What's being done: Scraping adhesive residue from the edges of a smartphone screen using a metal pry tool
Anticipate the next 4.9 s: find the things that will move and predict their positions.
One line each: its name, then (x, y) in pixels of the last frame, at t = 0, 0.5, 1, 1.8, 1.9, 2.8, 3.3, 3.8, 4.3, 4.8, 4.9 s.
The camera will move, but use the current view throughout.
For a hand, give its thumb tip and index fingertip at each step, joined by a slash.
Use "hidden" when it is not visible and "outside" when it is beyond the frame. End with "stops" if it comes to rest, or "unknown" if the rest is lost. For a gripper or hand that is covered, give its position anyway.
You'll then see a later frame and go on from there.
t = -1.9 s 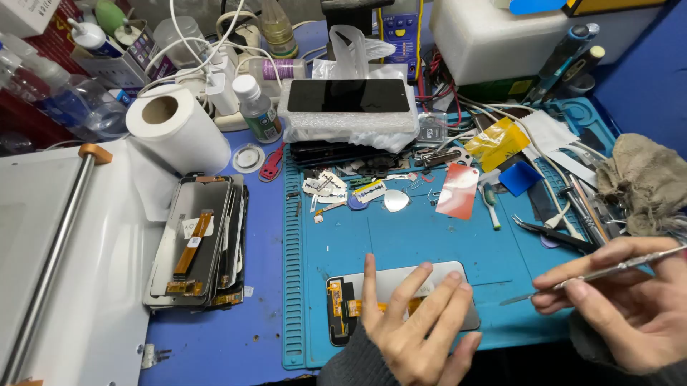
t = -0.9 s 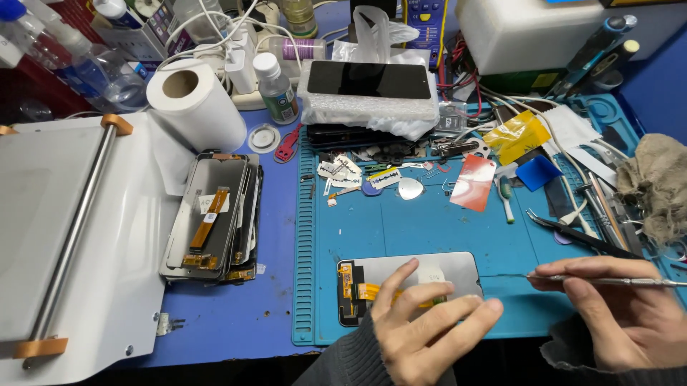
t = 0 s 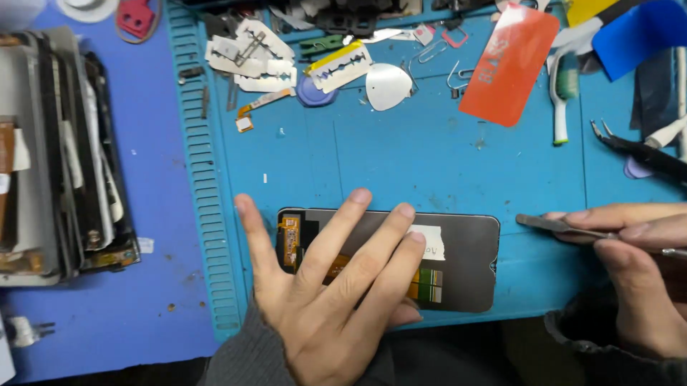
smartphone screen with orange flex cable: (389, 259) (392, 264) (394, 261) (402, 265) (403, 266) (407, 263) (411, 263) (409, 268) (411, 271) (404, 253) (403, 263)
metal pry tool: (642, 246) (641, 272) (631, 257) (640, 256) (642, 257) (643, 254) (644, 256) (648, 257) (659, 263) outside outside
left hand: (421, 323)/(423, 234) (503, 271)/(492, 253) (495, 260)/(492, 234) (497, 267)/(499, 247) (497, 273)/(500, 246) (502, 268)/(504, 241) (502, 270)/(507, 243) (504, 264)/(506, 248) (505, 272)/(512, 250) (507, 249)/(511, 244) (513, 255)/(516, 254)
right hand: (617, 235)/(622, 239) (609, 254)/(584, 245) (594, 233)/(567, 236) (574, 238)/(586, 247) (576, 241)/(583, 249) (566, 232)/(558, 226) (568, 225)/(567, 244) (564, 223)/(561, 237) (570, 224)/(573, 254) (571, 215)/(605, 241) (570, 229)/(601, 252)

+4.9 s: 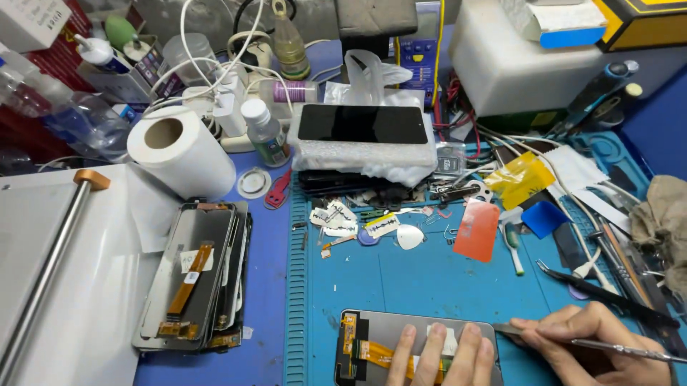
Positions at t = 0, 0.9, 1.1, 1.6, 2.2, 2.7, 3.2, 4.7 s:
smartphone screen with orange flex cable: (418, 353) (420, 357) (420, 359) (421, 360) (423, 353) (426, 349) (428, 348) (432, 349)
left hand: (493, 348)/(488, 341) (494, 363)/(489, 343) (493, 361)/(490, 344) (490, 362)/(490, 346) (486, 347)/(489, 339) stops
right hand: (522, 325)/(544, 341) (530, 331)/(549, 345) (532, 334)/(553, 348) (524, 328)/(549, 352) (525, 326)/(549, 344) (525, 333)/(557, 343) (528, 328)/(560, 336) (526, 336)/(558, 346)

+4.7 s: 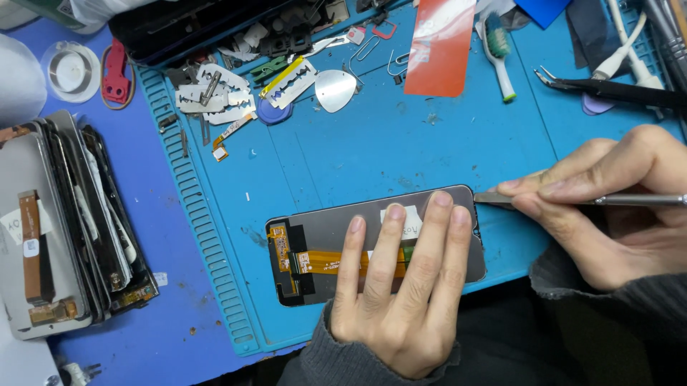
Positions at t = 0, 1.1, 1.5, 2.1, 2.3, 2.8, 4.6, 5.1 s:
smartphone screen with orange flex cable: (376, 247) (362, 249) (363, 250) (363, 250) (364, 251) (367, 247) (385, 238) (381, 230)
metal pry tool: (606, 199) (520, 258) (518, 254) (526, 204) (532, 199) (589, 175) hidden (626, 246)
left hand: (457, 232)/(465, 209) (431, 267)/(450, 210) (434, 261)/(449, 212) (446, 226)/(447, 219) (448, 218)/(444, 228) (448, 230)/(451, 216) (458, 226)/(472, 205) (468, 216)/(470, 199)
right hand: (513, 190)/(560, 199) (483, 206)/(470, 180) (503, 214)/(481, 183) (499, 217)/(471, 190) (508, 218)/(476, 190) (536, 206)/(517, 188) unknown

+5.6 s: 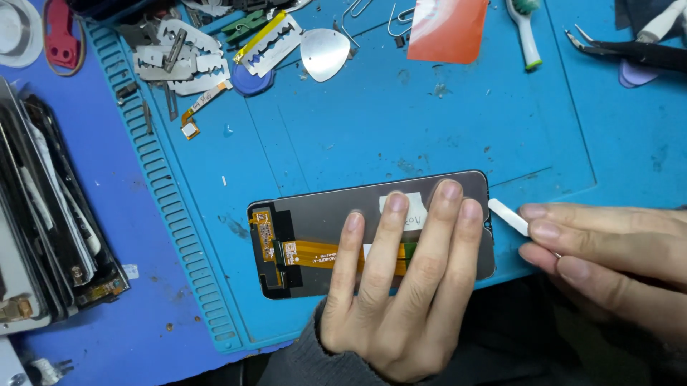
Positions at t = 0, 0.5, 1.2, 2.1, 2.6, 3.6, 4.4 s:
smartphone screen with orange flex cable: (371, 235) (374, 234) (374, 235) (364, 231) (357, 228) (357, 227) (351, 232)
metal pry tool: (590, 278) (588, 277) (592, 286) (580, 250) (569, 244) (573, 254) (567, 244)
left hand: (463, 227)/(475, 201) (466, 227)/(475, 199) (466, 244)/(478, 203) (459, 231)/(463, 189) (451, 225)/(455, 187) (447, 227)/(454, 188) (442, 222)/(451, 191)
right hand: (573, 277)/(529, 225) (565, 288)/(536, 239) (561, 292)/(538, 270) (561, 268)/(536, 212) (552, 271)/(524, 222) (555, 280)/(518, 228) (552, 275)/(504, 214)

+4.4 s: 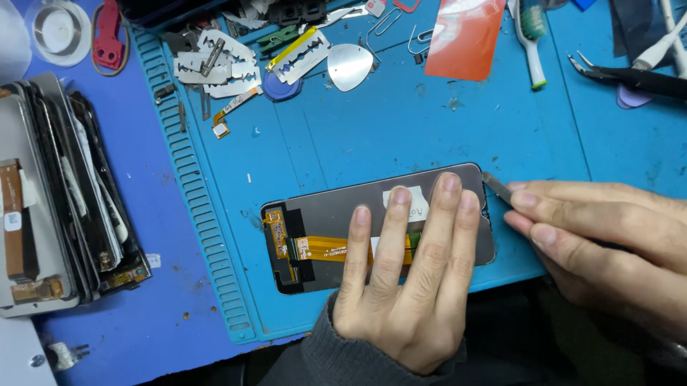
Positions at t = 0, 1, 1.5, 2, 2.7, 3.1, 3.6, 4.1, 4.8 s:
smartphone screen with orange flex cable: (378, 228) (378, 232) (374, 232) (377, 232) (374, 235) (374, 232) (387, 303) (362, 250) (400, 294)
metal pry tool: (576, 248) (574, 243) (577, 251) (576, 253) (577, 250) (611, 236) (666, 253) (637, 208) (641, 282)
left hand: (464, 221)/(472, 193) (468, 230)/(472, 198) (462, 224)/(472, 197) (468, 226)/(470, 196) (464, 216)/(470, 201) (460, 216)/(467, 197) (491, 272)/(496, 245) (450, 301)/(378, 177) (426, 335)/(435, 263)
right hand: (561, 278)/(518, 219) (529, 247)/(521, 209) (544, 267)/(533, 226) (539, 272)/(532, 236) (553, 285)/(520, 232) (554, 219)/(585, 245) (554, 229)/(590, 209) (568, 196)/(527, 170) (518, 247)/(509, 233)

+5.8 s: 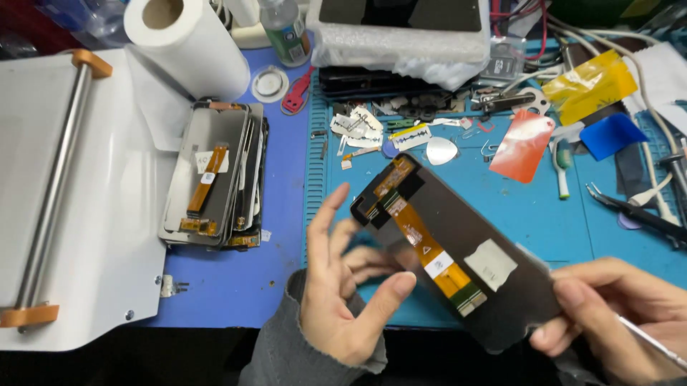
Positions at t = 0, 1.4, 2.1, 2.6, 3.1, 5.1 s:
smartphone screen with orange flex cable: (456, 253) (429, 257) (448, 258) (470, 253) (483, 249) (457, 249)
metal pry tool: (623, 321) (584, 316) (621, 340) (628, 286) (633, 296) hidden
left hand: (408, 273)/(342, 187) (392, 249)/(377, 180) (448, 338)/(447, 314) (485, 346)/(479, 331) (521, 303)/(539, 276) (506, 324)/(501, 272)
right hand: (563, 282)/(544, 277) (554, 304)/(528, 310) (579, 316)/(559, 299) (627, 313)/(595, 268) (629, 318)/(596, 276) unknown

